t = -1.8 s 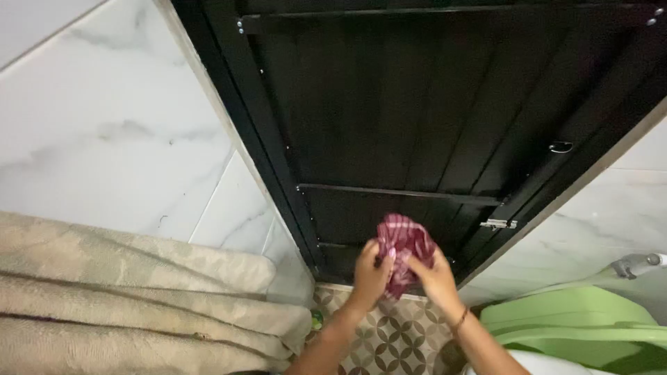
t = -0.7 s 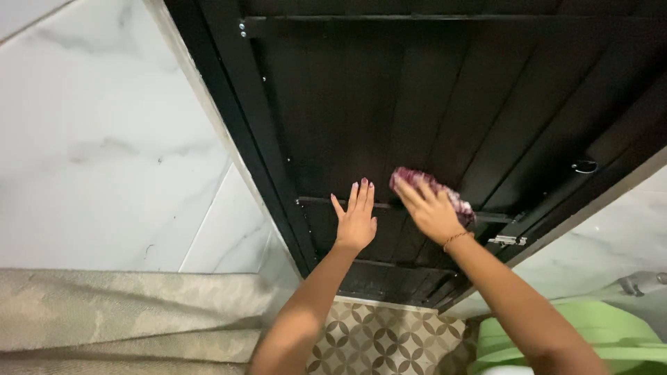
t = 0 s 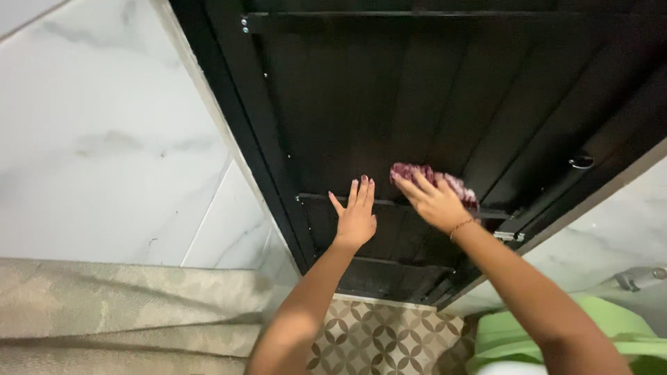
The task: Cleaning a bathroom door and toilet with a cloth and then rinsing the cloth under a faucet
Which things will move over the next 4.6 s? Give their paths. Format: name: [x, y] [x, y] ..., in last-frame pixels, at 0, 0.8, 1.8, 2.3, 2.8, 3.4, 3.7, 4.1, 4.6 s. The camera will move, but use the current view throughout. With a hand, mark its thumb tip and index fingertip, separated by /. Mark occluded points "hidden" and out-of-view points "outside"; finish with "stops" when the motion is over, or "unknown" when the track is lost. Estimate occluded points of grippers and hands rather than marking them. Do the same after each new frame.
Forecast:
maroon plaid cloth: [434, 183] [427, 204] [400, 217] [375, 208] [348, 210] [343, 204] [342, 206] [425, 211] [462, 212]
left hand: [371, 217]/[371, 182] [349, 231]/[346, 199] [336, 231]/[329, 198] [334, 231]/[329, 198] [321, 229]/[314, 198] [313, 233]/[311, 200] [316, 229]/[317, 195] [327, 229]/[330, 196] [385, 241]/[400, 212]
right hand: [414, 195]/[399, 184] [412, 218]/[397, 205] [381, 213]/[378, 204] [366, 207]/[363, 204] [332, 204]/[329, 201] [333, 202]/[331, 202] [331, 207]/[328, 201] [421, 221]/[418, 210] [454, 219]/[452, 209]

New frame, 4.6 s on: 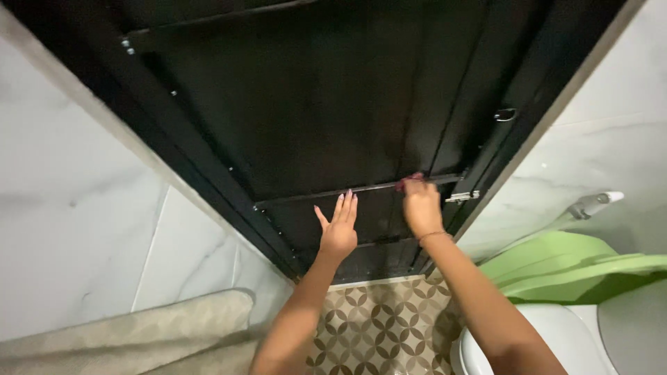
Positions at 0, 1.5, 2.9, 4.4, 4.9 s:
maroon plaid cloth: [413, 183] [436, 176] [437, 156] [368, 229] [363, 216]
left hand: [348, 228]/[355, 197] [366, 226]/[366, 194] [368, 226]/[368, 192] [344, 266]/[333, 239] [351, 279]/[341, 248]
right hand: [407, 192]/[403, 183] [428, 181]/[440, 165] [424, 171]/[433, 151] [367, 240]/[353, 235] [361, 229]/[349, 222]

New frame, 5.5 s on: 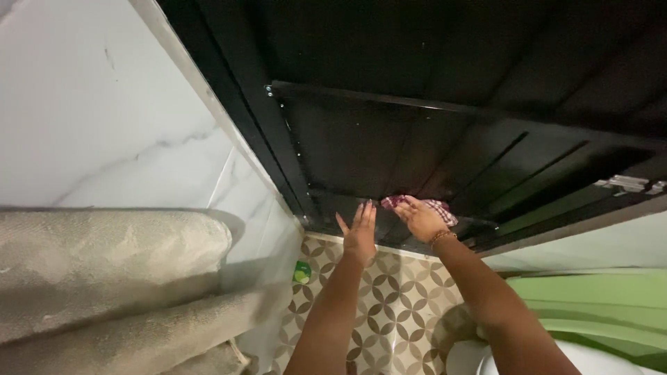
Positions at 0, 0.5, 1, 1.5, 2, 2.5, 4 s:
maroon plaid cloth: [421, 208] [425, 205] [430, 186] [411, 169] [411, 162] [398, 201] [393, 170]
left hand: [368, 238]/[374, 206] [366, 248]/[373, 209] [361, 239]/[366, 200] [357, 229]/[363, 193] [349, 222]/[353, 202] [351, 235]/[348, 205] [339, 239]/[342, 195]
right hand: [407, 217]/[397, 209] [412, 217]/[400, 205] [416, 204]/[402, 191] [390, 185]/[378, 174] [400, 182]/[385, 164] [384, 212]/[375, 201] [385, 195]/[370, 184]

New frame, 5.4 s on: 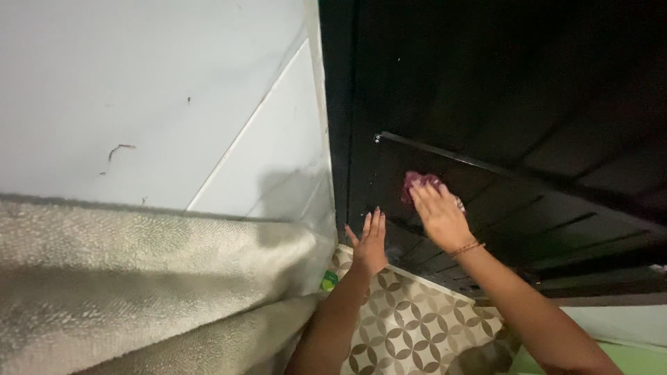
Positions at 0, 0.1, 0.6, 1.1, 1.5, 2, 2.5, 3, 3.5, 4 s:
maroon plaid cloth: [427, 190] [424, 180] [408, 190] [396, 195] [399, 187] [390, 199] [385, 227] [423, 250] [405, 241] [401, 238]
left hand: [377, 245]/[382, 214] [381, 256]/[383, 214] [376, 237]/[380, 211] [373, 248]/[371, 212] [370, 235]/[365, 197] [363, 222]/[366, 193] [365, 243]/[367, 211] [372, 251]/[377, 224] [373, 249]/[374, 223] [370, 256]/[373, 227]
right hand: [423, 208]/[411, 190] [420, 197]/[406, 178] [402, 204]/[389, 188] [387, 207]/[377, 196] [387, 198]/[375, 185] [387, 213]/[377, 204] [372, 232]/[370, 227] [418, 261]/[413, 238] [393, 256]/[384, 237] [391, 250]/[383, 232]

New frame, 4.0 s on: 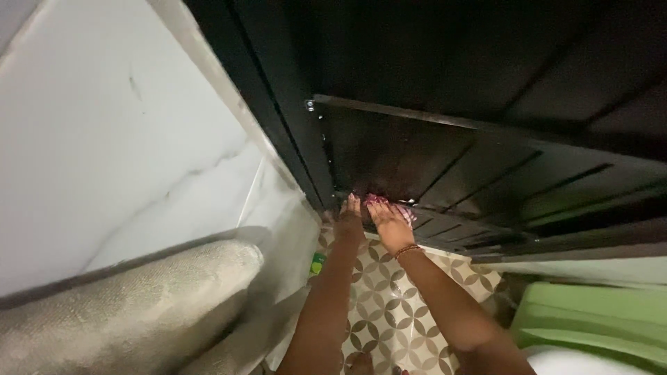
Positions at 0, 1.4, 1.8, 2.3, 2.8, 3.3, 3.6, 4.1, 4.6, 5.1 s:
maroon plaid cloth: [389, 207] [499, 239] [486, 240] [493, 244] [478, 237] [476, 359] outside outside outside outside
left hand: [360, 231]/[357, 199] [355, 229]/[351, 197] [354, 221]/[351, 196] [356, 233]/[350, 199] [361, 243]/[348, 197] [459, 336]/[462, 323] outside outside outside outside
right hand: [379, 222]/[369, 204] [500, 252]/[491, 231] [476, 258]/[487, 226] [474, 251]/[492, 229] [467, 253]/[469, 251] outside/[493, 347] outside outside outside outside

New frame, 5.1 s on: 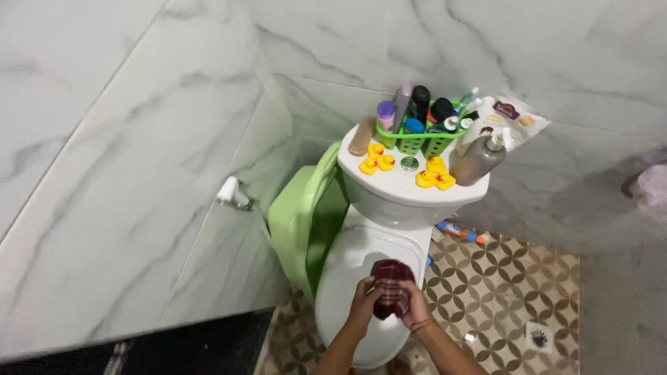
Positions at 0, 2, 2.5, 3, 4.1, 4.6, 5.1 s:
maroon plaid cloth: [391, 288] [418, 218] [348, 196] [394, 223] [366, 219] [392, 235] [369, 235]
left hand: [380, 288]/[376, 279] [342, 194]/[358, 195] [332, 185]/[340, 198] [352, 201]/[363, 209] [335, 202]/[343, 200] [367, 222]/[383, 223] [369, 231]/[359, 226]
right hand: [398, 280]/[393, 279] [380, 211]/[397, 205] [366, 208]/[358, 201] [411, 236]/[414, 240] [377, 231]/[378, 231] [405, 235]/[404, 236] [376, 242]/[378, 243]

